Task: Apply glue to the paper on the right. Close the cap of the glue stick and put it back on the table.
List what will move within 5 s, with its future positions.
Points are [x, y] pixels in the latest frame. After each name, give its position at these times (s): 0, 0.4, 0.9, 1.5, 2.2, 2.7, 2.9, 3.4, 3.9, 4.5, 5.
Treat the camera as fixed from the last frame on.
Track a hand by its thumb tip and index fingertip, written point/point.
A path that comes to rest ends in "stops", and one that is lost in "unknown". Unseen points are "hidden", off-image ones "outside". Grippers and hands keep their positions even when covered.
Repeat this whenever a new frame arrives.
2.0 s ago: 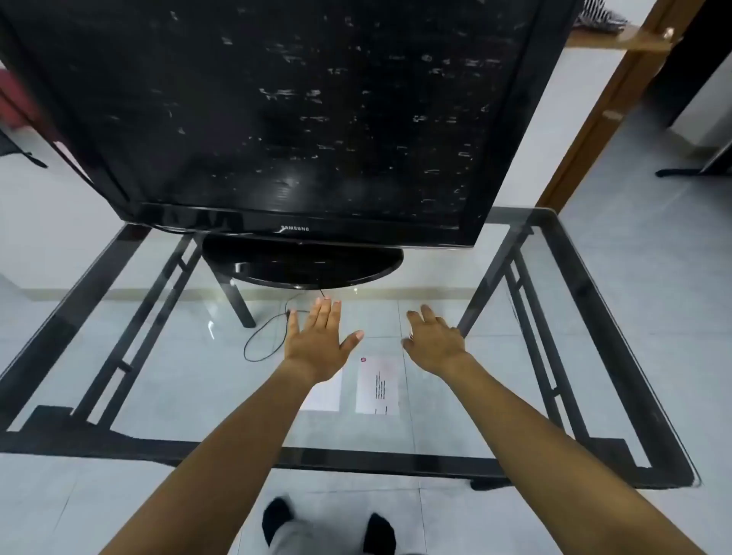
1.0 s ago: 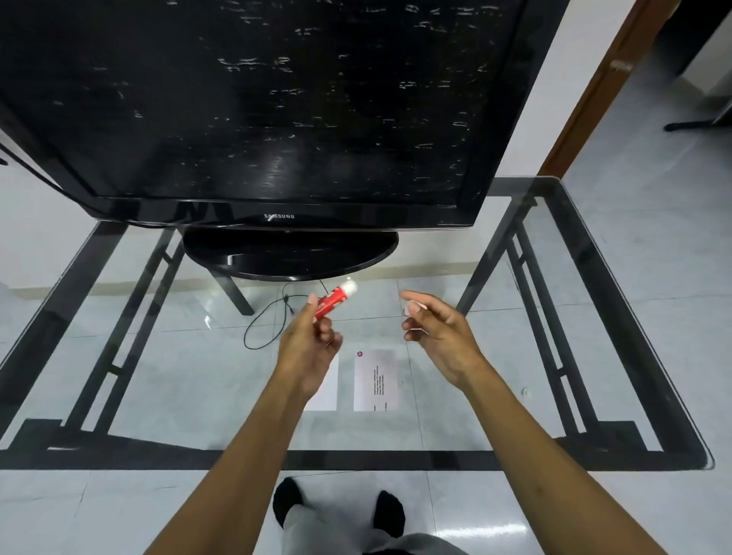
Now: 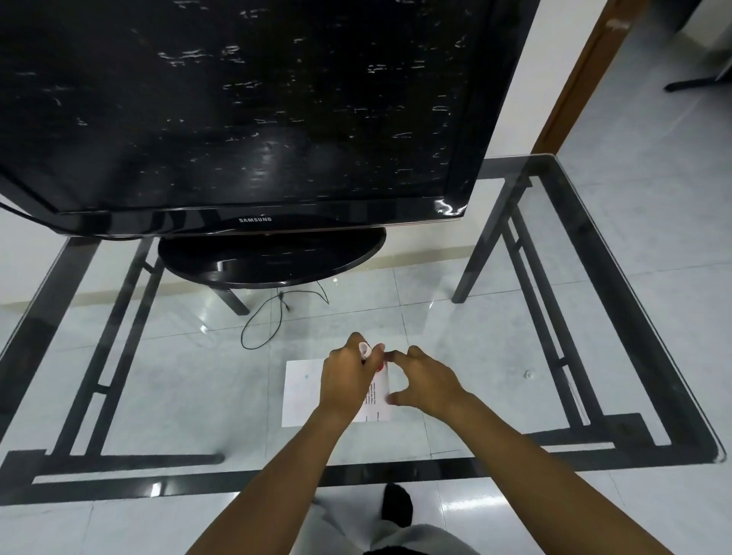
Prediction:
red glue stick: [369, 354] [367, 412] [343, 373] [339, 382] [345, 418] [311, 399] [310, 401] [318, 398] [324, 401] [356, 389] [373, 380]
white glue stick cap: hidden hidden hidden hidden hidden hidden hidden [353, 378] [345, 394] [391, 377] [402, 361]
left hand: [378, 343]/[365, 358] [379, 404]/[365, 407] [357, 364]/[349, 365] [352, 373]/[343, 377] [362, 409]/[350, 408] [301, 394]/[309, 399] [302, 396]/[304, 406] [311, 391]/[313, 402] [316, 393]/[319, 407] [322, 380]/[359, 399] [357, 392]/[363, 403]
right hand: [384, 396]/[383, 352] [386, 396]/[384, 347] [387, 399]/[383, 349] [387, 396]/[373, 349] [385, 398]/[371, 351] [378, 404]/[360, 365] [373, 376]/[354, 368] [357, 380]/[347, 361] [346, 394]/[343, 378] [356, 395]/[350, 384] [374, 377]/[371, 377]

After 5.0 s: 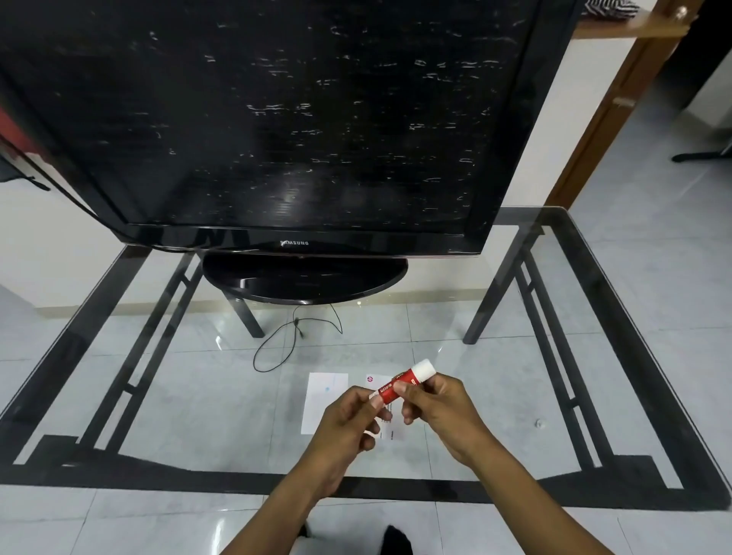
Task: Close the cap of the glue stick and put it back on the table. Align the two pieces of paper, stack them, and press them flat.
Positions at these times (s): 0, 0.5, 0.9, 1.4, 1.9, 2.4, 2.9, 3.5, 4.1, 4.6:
red glue stick: [396, 388] [430, 352] [423, 353] stops
white glue stick cap: [424, 370] [428, 340] stops
printed paper with red logo: [387, 412] [387, 412] [387, 412] [386, 408] [356, 412] [327, 411] stops
left hand: [381, 397]/[385, 408] [341, 405]/[341, 392] [360, 407]/[365, 392] [370, 398]/[371, 394] [341, 401]/[351, 400] [302, 407]/[307, 401] [300, 399]/[302, 384] [304, 403]/[307, 387] [303, 408]/[303, 385] [305, 410]/[306, 387]
right hand: [397, 384]/[394, 385] [418, 354]/[423, 347] [430, 387]/[435, 376] [407, 395]/[400, 400] [380, 397]/[374, 387] [340, 409]/[343, 398] [342, 399]/[344, 389] [349, 402]/[349, 392] stops

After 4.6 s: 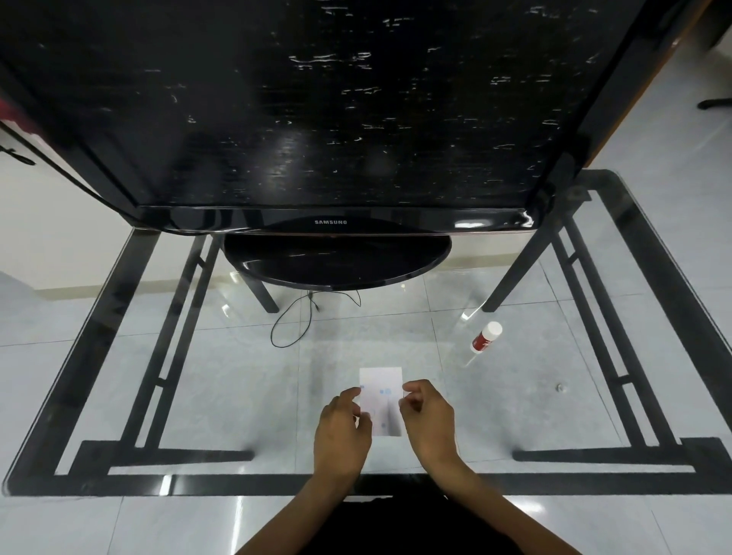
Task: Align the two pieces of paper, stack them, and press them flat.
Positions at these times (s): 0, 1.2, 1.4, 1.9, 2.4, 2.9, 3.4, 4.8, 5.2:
left hand: [365, 409]/[362, 383] [367, 407]/[360, 382] [367, 407]/[360, 381] [367, 409]/[359, 377] [366, 407]/[358, 365] [365, 405]/[355, 361] [346, 492]/[362, 446] [358, 462]/[372, 423] [361, 460]/[378, 419]
right hand: [405, 400]/[404, 388] [401, 395]/[403, 381] [400, 382]/[407, 382] [398, 371]/[405, 363] [401, 375]/[397, 354] [393, 425]/[373, 389] [389, 403]/[371, 382] [416, 406]/[395, 380] [403, 441]/[385, 410]

